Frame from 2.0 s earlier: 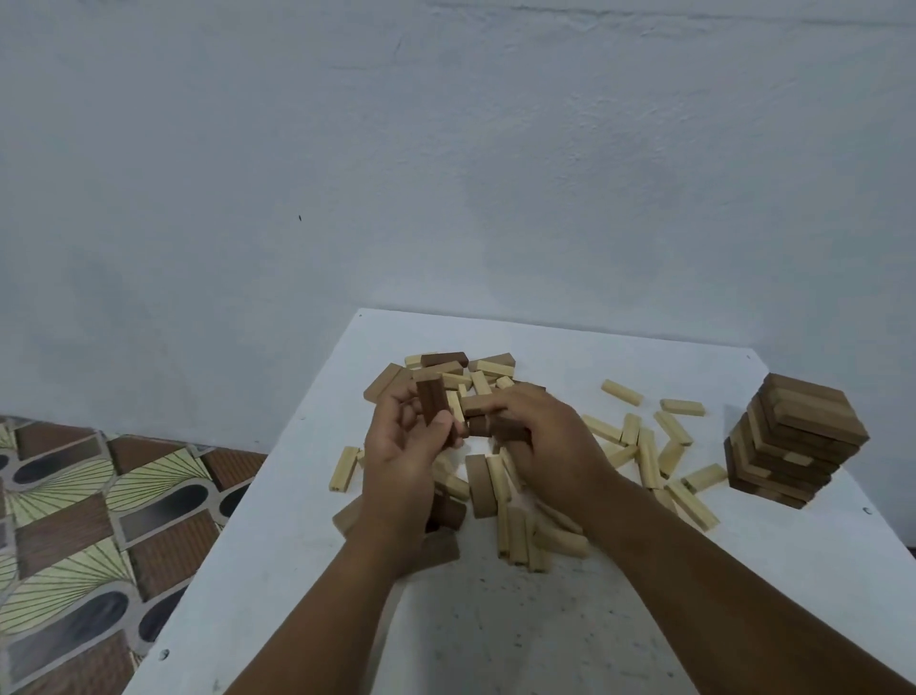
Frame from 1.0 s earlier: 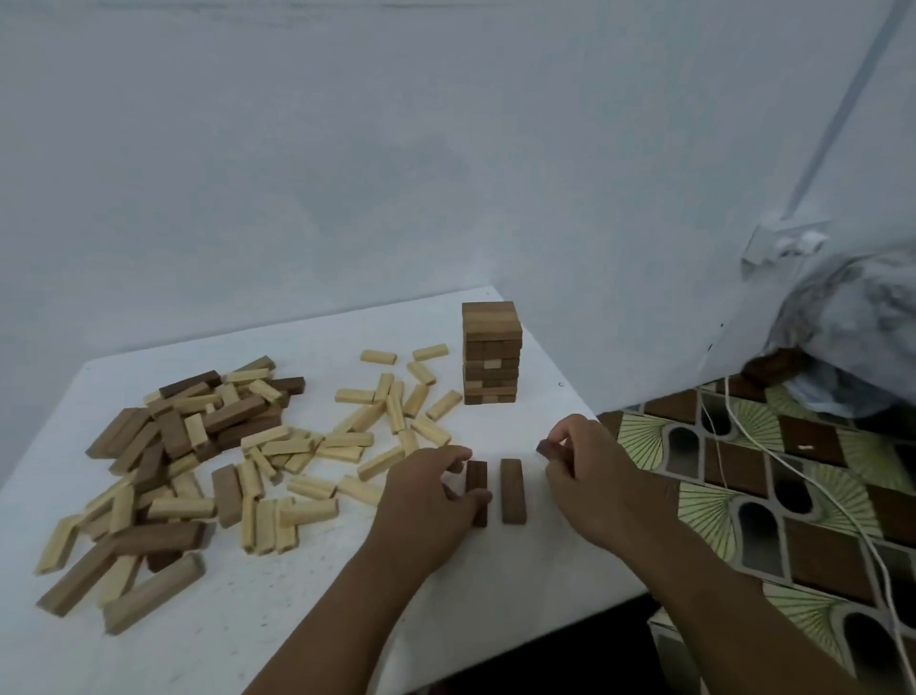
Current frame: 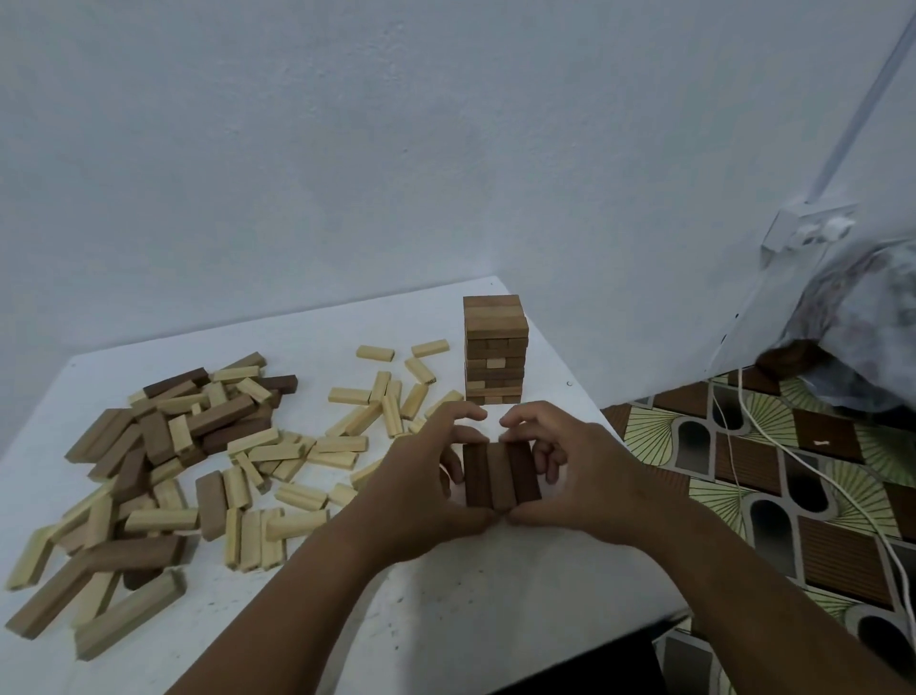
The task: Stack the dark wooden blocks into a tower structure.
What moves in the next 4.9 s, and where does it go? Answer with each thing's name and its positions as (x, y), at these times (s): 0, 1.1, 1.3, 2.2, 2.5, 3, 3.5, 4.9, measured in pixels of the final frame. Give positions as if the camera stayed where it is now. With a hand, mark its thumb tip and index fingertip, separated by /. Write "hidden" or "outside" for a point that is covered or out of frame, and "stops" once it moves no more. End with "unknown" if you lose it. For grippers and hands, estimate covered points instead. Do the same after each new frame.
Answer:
dark brown wooden block: (477, 474) (476, 303) stops
medium brown wooden block: (501, 474) (495, 301) stops
dark brown wooden block: (524, 471) (515, 303) stops
tan wooden block: (92, 436) (92, 436) (92, 436) (92, 436) (92, 436) hidden hidden outside
tan wooden block: (109, 436) (109, 436) (109, 436) (109, 436) (109, 436) (109, 436) (109, 436) (98, 454)
left hand: (498, 520)/(490, 418) (493, 330)/(482, 234) (497, 331)/(480, 235) (485, 328)/(464, 229) (428, 298)/(409, 226) (172, 392)/(172, 370) (92, 435)/(89, 445) outside
right hand: (507, 523)/(500, 427) (500, 330)/(492, 251) (499, 330)/(494, 253) (499, 327)/(497, 252) (468, 279)/(472, 233) (229, 387)/(225, 350) (149, 424)/(135, 403) (114, 455)/(68, 472)

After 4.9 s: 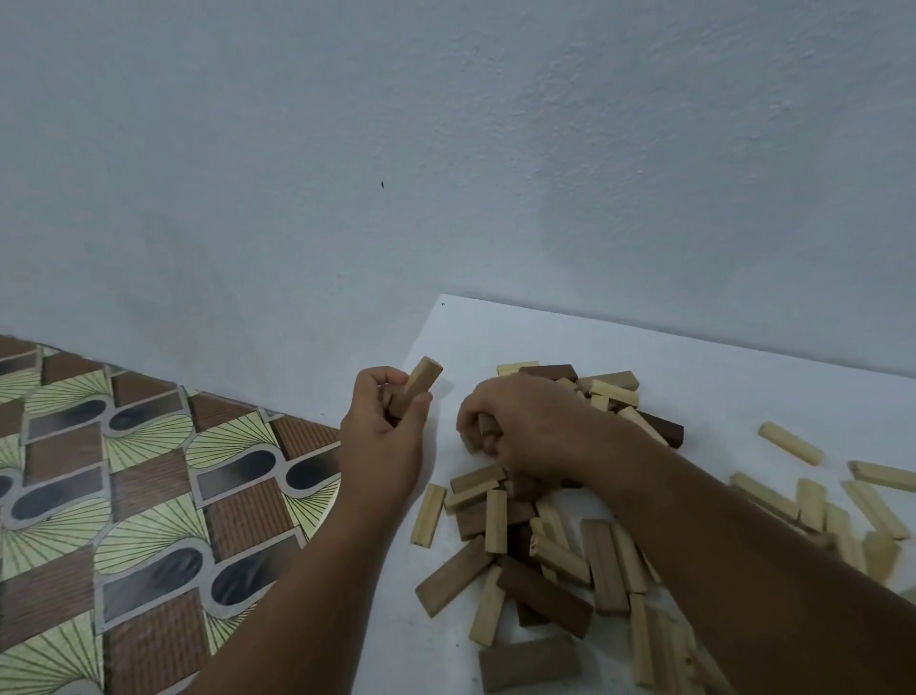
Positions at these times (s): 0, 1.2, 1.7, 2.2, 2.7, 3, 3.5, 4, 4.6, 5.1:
tan wooden block: (414, 387) outside outside outside outside outside outside outside outside outside
tan wooden block: (488, 428) outside outside outside outside outside outside outside outside outside
left hand: (425, 395)/(411, 385) outside outside outside outside outside outside outside outside outside
right hand: (504, 438)/(463, 435) outside outside outside outside outside outside outside outside outside

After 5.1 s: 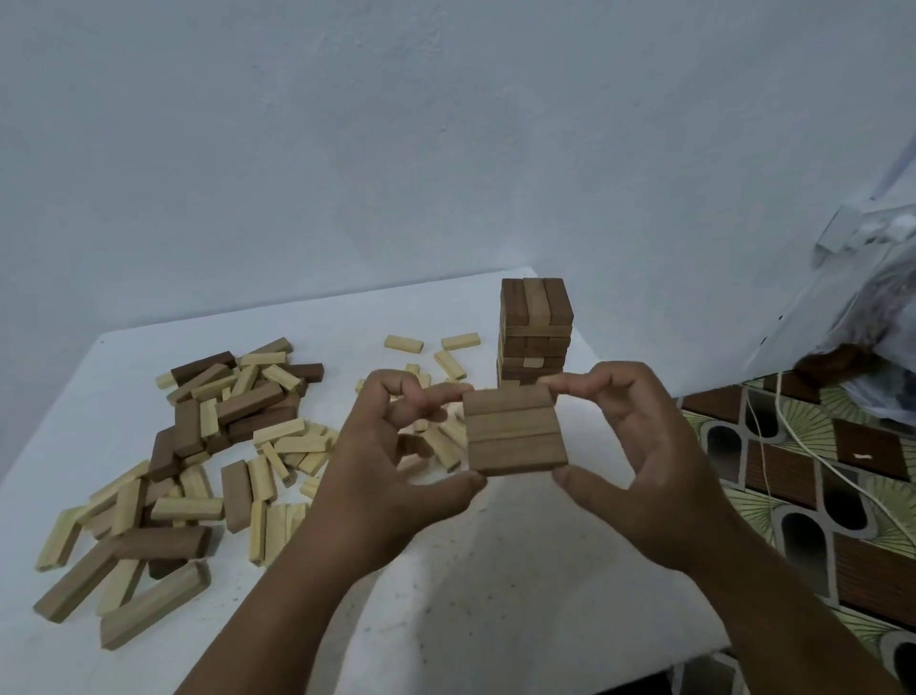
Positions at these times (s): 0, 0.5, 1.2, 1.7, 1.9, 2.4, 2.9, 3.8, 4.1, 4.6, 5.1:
tan wooden block: (517, 454) (545, 298) stops
tan wooden block: (512, 424) (540, 283) stops
tan wooden block: (508, 400) (537, 266) stops
dark brown wooden block: (161, 547) (161, 547) (161, 547) (161, 547) (161, 547) (161, 547) (161, 547) (161, 547) (161, 547) (162, 565) (297, 530)
reddish brown wooden block: (249, 403) (249, 403) (249, 403) (249, 403) (249, 403) (249, 403) (249, 403) (187, 392) (166, 418) (226, 460) (385, 509)
reddish brown wooden block: hidden hidden hidden hidden hidden hidden hidden hidden hidden (274, 448) (440, 493)
dark brown wooden block: (163, 453) (163, 453) (163, 453) (163, 453) (163, 453) (163, 453) (165, 454) (132, 424) (87, 454) (152, 552) (270, 527)
left hand: (477, 487)/(426, 410) (511, 317)/(474, 270) (511, 313)/(483, 272) (518, 308)/(492, 252) (521, 310)/(490, 250) (420, 330)/(413, 273) (166, 479)/(165, 457) (75, 424)/(65, 407) (25, 462)/(11, 428) (141, 589)/(160, 542) (303, 554)/(281, 545)
right hand: (546, 476)/(566, 392) (574, 319)/(597, 257) (565, 318)/(587, 262) (565, 319)/(587, 264) (563, 319)/(585, 258) (436, 332)/(457, 262) (256, 446)/(240, 399) (171, 406)/(168, 388) (164, 415)/(185, 396) (251, 470)/(244, 426) (403, 518)/(405, 470)

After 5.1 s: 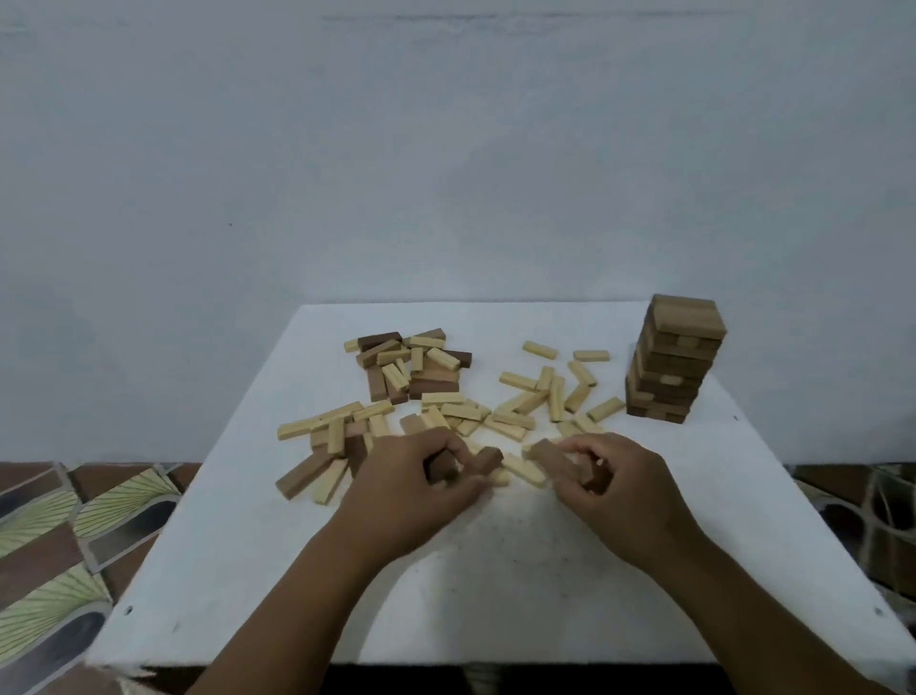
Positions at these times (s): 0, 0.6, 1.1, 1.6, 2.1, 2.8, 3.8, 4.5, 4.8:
dark brown wooden block: (479, 464) (613, 488) (611, 494) (611, 494) (614, 499) (656, 388) (675, 295) (668, 302) (668, 302)
reddish brown wooden block: (554, 461) (660, 502) (660, 502) (647, 501) (645, 500) (690, 388) (698, 296) (690, 304) (690, 304)
reddish brown wooden block: (588, 466) (686, 478) (658, 501) (657, 506) (659, 506) (707, 395) (717, 299) (712, 306) (712, 306)
dark brown wooden block: (441, 466) (575, 491) (567, 459) (542, 461) (549, 463) (560, 467) stops
left hand: (488, 481)/(470, 471) (631, 494)/(617, 481) (588, 471)/(604, 452) (563, 460)/(568, 434) (641, 547)/(618, 480) (673, 438)/(672, 353) (692, 322)/(690, 252) (665, 323)/(661, 253) (665, 316)/(658, 239)
right hand: (554, 479)/(557, 443) (681, 497)/(678, 483) (640, 519)/(642, 447) (633, 549)/(622, 459) (635, 547)/(622, 459) (682, 445)/(681, 342) (699, 323)/(700, 243) (700, 323)/(702, 256) (708, 318)/(705, 249)

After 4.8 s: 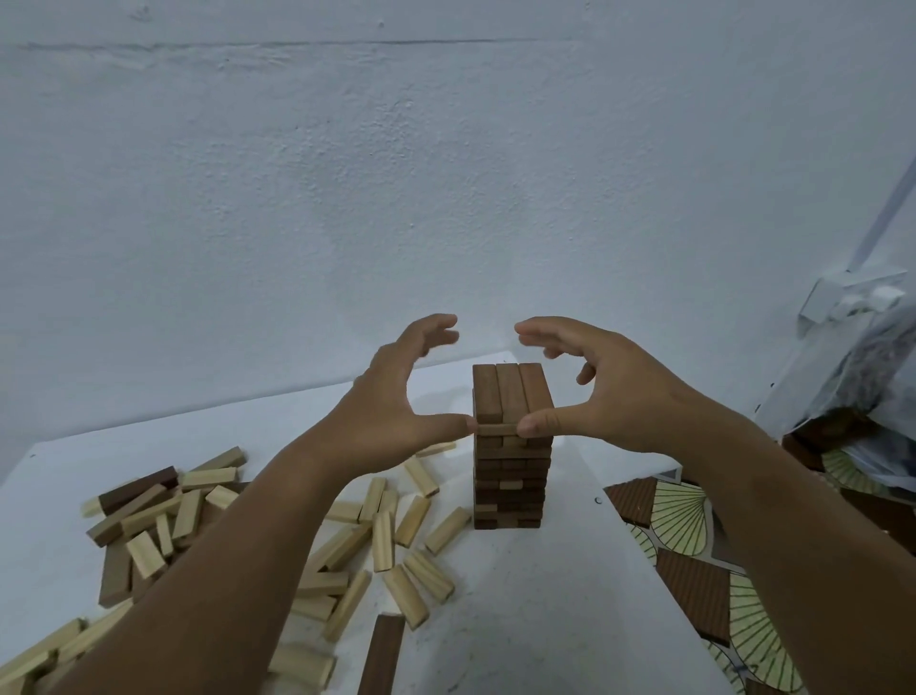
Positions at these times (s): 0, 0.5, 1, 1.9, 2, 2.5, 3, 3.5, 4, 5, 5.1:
dark brown wooden block: (382, 655) (382, 655) (382, 655) (277, 686) (368, 665) outside outside (461, 694) (462, 694) stops
grayish tan wooden block: outside outside outside outside (309, 679) (520, 691) outside outside (489, 694) (479, 673) (471, 671)
left hand: (479, 420)/(456, 318) (267, 588)/(272, 544) outside outside outside outside/(400, 670) outside outside outside/(421, 686) outside outside
right hand: (521, 428)/(513, 325) (271, 596)/(260, 520) outside outside outside/(260, 678) outside/(472, 632) outside/(485, 674) outside outside outside outside

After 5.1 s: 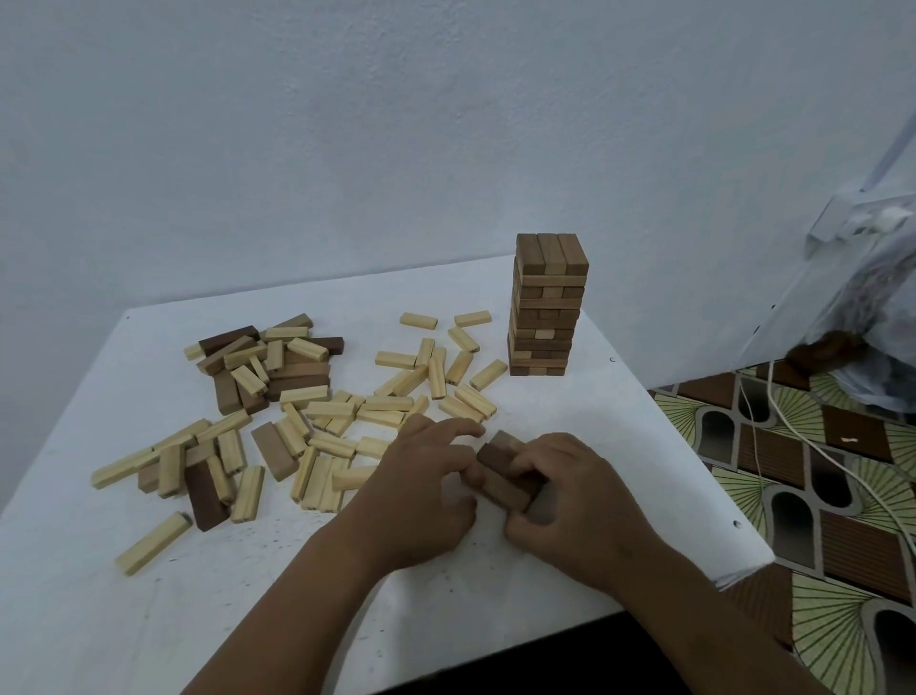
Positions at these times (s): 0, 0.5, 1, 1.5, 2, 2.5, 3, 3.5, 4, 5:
dark brown wooden block: (510, 467) (508, 475) (506, 473) (506, 474) (525, 411) (559, 237) (553, 232) stops
medium brown wooden block: (498, 487) (504, 497) (504, 495) (504, 496) (525, 435) (564, 253) (556, 244) stops
grayish tan wooden block: (515, 447) (513, 454) (507, 452) (507, 453) (525, 390) (557, 221) (550, 221) stops
left hand: (475, 502)/(475, 493) (483, 513)/(475, 463) (479, 510)/(487, 466) (478, 511)/(488, 470) (495, 453)/(465, 384) (525, 273)/(488, 224) (532, 251)/(496, 210) (532, 259)/(500, 214) (534, 261)/(503, 203) (205, 440)/(219, 409)
right hand: (501, 515)/(507, 477) (521, 517)/(532, 440) (523, 517)/(532, 450) (523, 517)/(533, 449) (554, 456)/(574, 394) (590, 272)/(618, 221) (580, 254)/(603, 207) (579, 262)/(603, 212) (577, 263)/(601, 211) (296, 381)/(283, 348)

